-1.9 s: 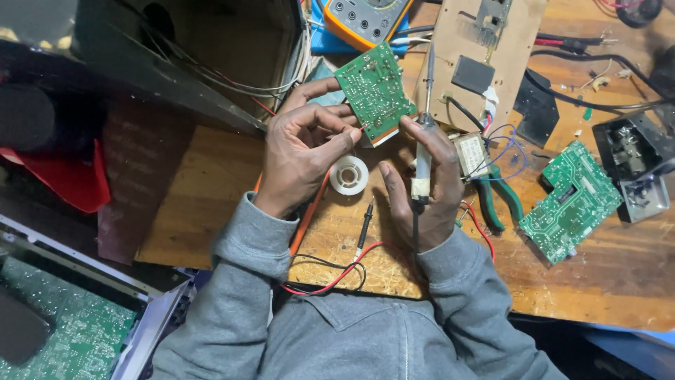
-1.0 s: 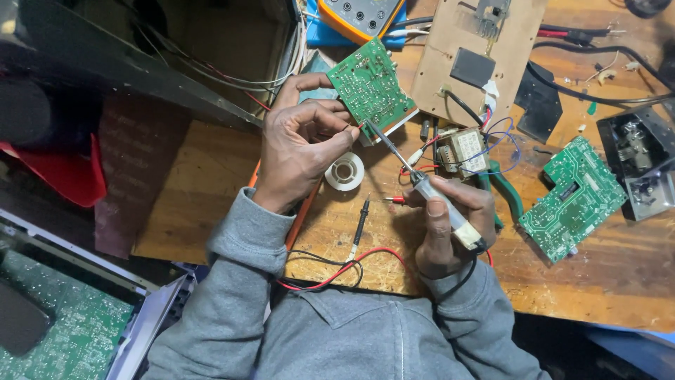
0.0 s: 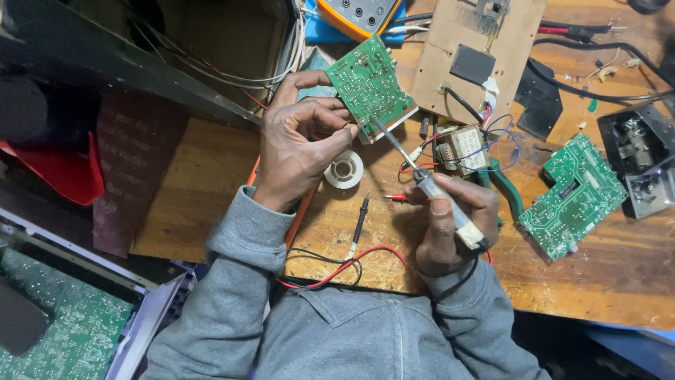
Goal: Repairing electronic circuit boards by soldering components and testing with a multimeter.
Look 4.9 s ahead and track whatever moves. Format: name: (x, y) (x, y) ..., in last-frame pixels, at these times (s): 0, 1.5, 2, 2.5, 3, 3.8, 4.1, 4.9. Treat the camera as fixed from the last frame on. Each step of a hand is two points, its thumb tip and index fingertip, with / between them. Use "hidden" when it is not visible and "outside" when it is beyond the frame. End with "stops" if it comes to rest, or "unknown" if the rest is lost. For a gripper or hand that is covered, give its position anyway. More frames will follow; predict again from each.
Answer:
soldering iron: (433, 192) (429, 192) (434, 190) (437, 190) (444, 142) (378, 115) (387, 111) (422, 108)
green circuit board with heatsink: (370, 88) (370, 87) (370, 86) (370, 87) (369, 87) (360, 78) (364, 77) (366, 86)
right hand: (438, 200)/(443, 180) (434, 197)/(436, 179) (441, 198)/(444, 179) (446, 199)/(448, 178) (421, 159)/(423, 143) (355, 128)/(352, 116) (364, 123)/(363, 112) (365, 130)/(406, 90)

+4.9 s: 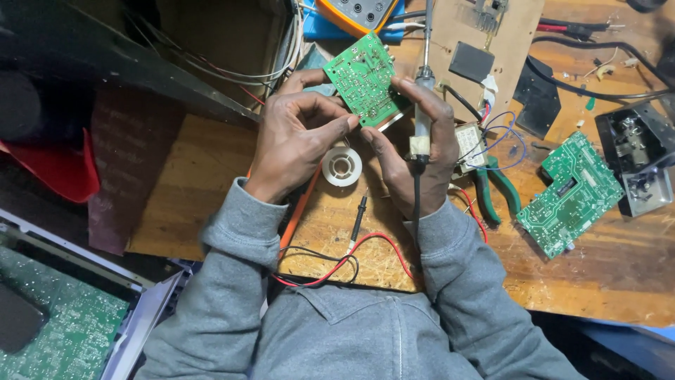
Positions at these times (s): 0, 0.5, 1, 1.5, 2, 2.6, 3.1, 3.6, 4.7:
soldering iron: (423, 103) (423, 103) (446, 113) (458, 149) (456, 150) (458, 152) (464, 158) (455, 166) (661, 103)
right hand: (365, 125)/(407, 85) (365, 127)/(407, 85) (437, 136)/(452, 96) (466, 138)/(450, 131) (463, 143)/(451, 141) (463, 144)/(452, 142) (472, 150)/(458, 146) (466, 164)/(452, 156) outside/(655, 179)

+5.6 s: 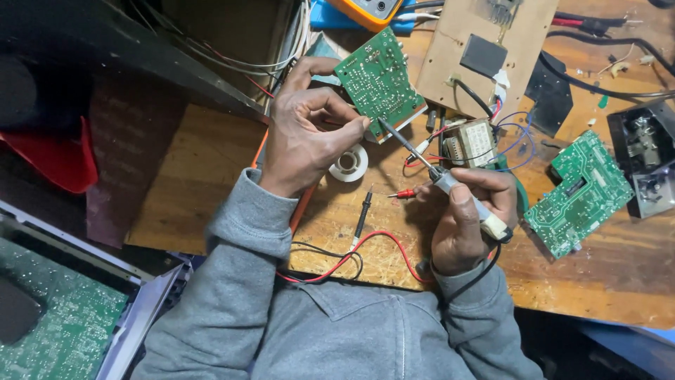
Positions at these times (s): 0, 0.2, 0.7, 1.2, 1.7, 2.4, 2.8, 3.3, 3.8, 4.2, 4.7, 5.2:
soldering iron: (449, 186) (448, 186) (444, 194) (461, 217) (446, 203) (436, 202) (450, 199) (535, 193) (463, 178) (461, 180) (460, 180) (469, 184)
left hand: (366, 118)/(357, 127) (367, 119)/(358, 126) (367, 119)/(358, 126) (367, 120)/(359, 126) (366, 119)/(357, 126) (367, 118)/(357, 127) (366, 118)/(355, 127) (367, 116)/(357, 124) (369, 102)/(347, 94) (372, 102)/(344, 84) stops
right hand: (459, 189)/(461, 175) (459, 189)/(460, 176) (448, 194)/(453, 182) (461, 208)/(468, 201) (443, 207)/(455, 189) (432, 206)/(440, 191) (445, 203)/(456, 188) (538, 201)/(550, 184) (476, 178)/(475, 175) (476, 180)/(475, 179) (477, 179)/(475, 180) (485, 182)/(479, 181)

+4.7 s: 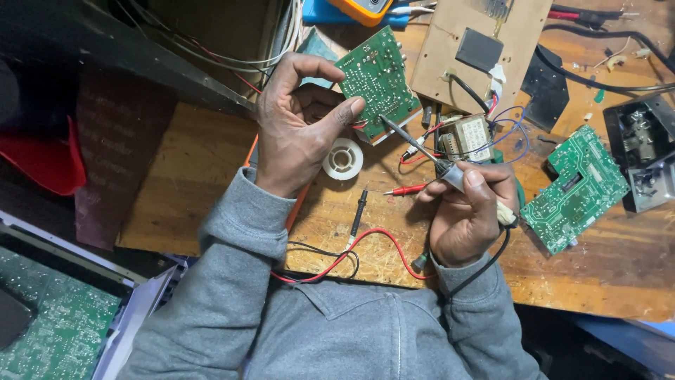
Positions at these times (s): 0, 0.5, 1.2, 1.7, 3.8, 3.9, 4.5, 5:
soldering iron: (456, 177) (464, 181) (447, 190) (459, 196) outside stops
thin blue transformer wires: (515, 134) (515, 134) (515, 134) (515, 134) (515, 134) (515, 134) (509, 135) (508, 173)
left hand: (364, 99)/(336, 81) (364, 99)/(337, 79) (359, 95)/(333, 75) (362, 105)/(339, 71) (354, 111)/(353, 69) (352, 108)/(355, 70) (345, 84)/(328, 67) (346, 99)/(336, 76)
right hand: (473, 175)/(471, 176) (481, 178)/(475, 178) (455, 194)/(458, 179) (465, 198)/(469, 186) unknown

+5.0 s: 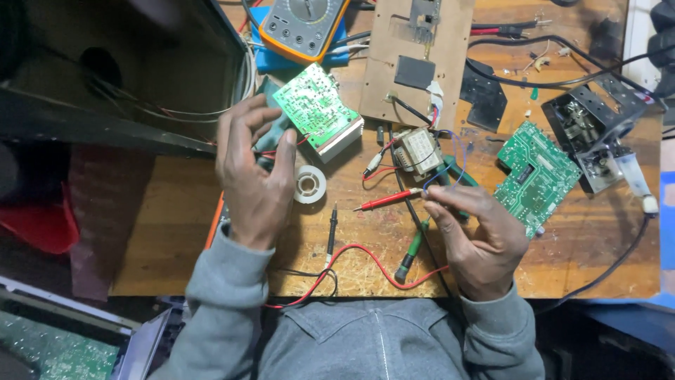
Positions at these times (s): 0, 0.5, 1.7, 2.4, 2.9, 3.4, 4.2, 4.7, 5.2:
soldering iron: (630, 169) (630, 169) (630, 169) (630, 169) (630, 169) (630, 169) (572, 219) (546, 241) (509, 248)
green circuit board with heatsink: (317, 108) (326, 110) (331, 117) (331, 117) (331, 117) (343, 117) (340, 140) (333, 140) (333, 140)
grey and yellow-orange multimeter: (304, 17) (304, 17) (304, 17) (304, 17) (304, 17) (304, 17) (304, 17) (304, 17) outside
thin blue transformer wires: (451, 172) (440, 173) (446, 173) (440, 193) (438, 184) (426, 182) stops
left hand: (289, 130)/(276, 112) (354, 150)/(294, 72) (344, 169)/(336, 153) (418, 234)/(420, 209) (407, 221)/(408, 209) (361, 148)/(357, 94) (348, 104)/(349, 87) (367, 92)/(373, 67) (328, 24)/outside
right hand: (428, 198)/(434, 188) (397, 208)/(400, 200) (417, 207)/(421, 199) (433, 240)/(455, 243) (451, 245)/(469, 238) (619, 208)/(672, 175) (651, 259)/(658, 241) (539, 232)/(548, 224) (488, 241)/(491, 221)

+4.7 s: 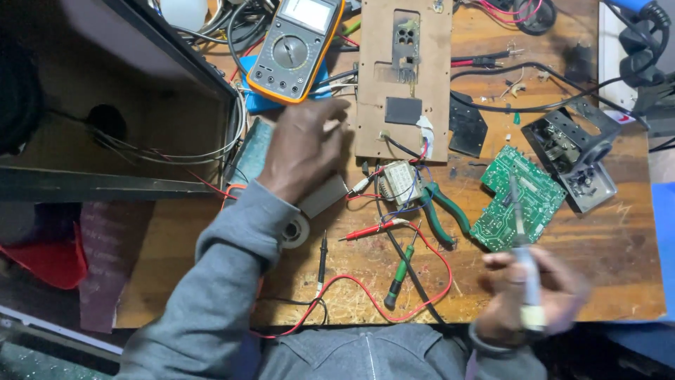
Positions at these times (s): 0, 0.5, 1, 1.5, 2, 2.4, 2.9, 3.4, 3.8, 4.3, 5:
soldering iron: (525, 264) (485, 272) (481, 271) (478, 271) (496, 284) (454, 245) (446, 267) (401, 241) (462, 244) (456, 248) (466, 328)
grey and yellow-orange multimeter: (294, 44) (312, 33) (271, 51) (234, 67) (234, 67) (234, 67) (234, 67) (234, 67) (234, 67) (234, 67) hidden
thin blue transformer wires: (401, 211) (401, 211) (401, 211) (401, 211) (401, 211) (401, 211) (401, 211) (413, 206) (428, 206) (424, 210) (415, 207)
left hand: (345, 127)/(350, 104) (309, 67)/(283, 9) outside (296, 65)/(295, 57) (355, 105)/(354, 118) (403, 266)/(402, 271) (401, 288)/(398, 291) (367, 245)/(363, 244) (391, 257)/(388, 256) (397, 255)/(393, 252) (381, 251)/(381, 255)
right hand: (518, 254)/(528, 246) (464, 266)/(467, 245) (464, 264)/(468, 247) (460, 264)/(464, 247) (476, 265)/(484, 254) (420, 270)/(434, 236) (415, 289)/(433, 271) (378, 246)/(377, 230) (417, 237)/(453, 229) (412, 239)/(440, 235) (475, 328)/(486, 317)

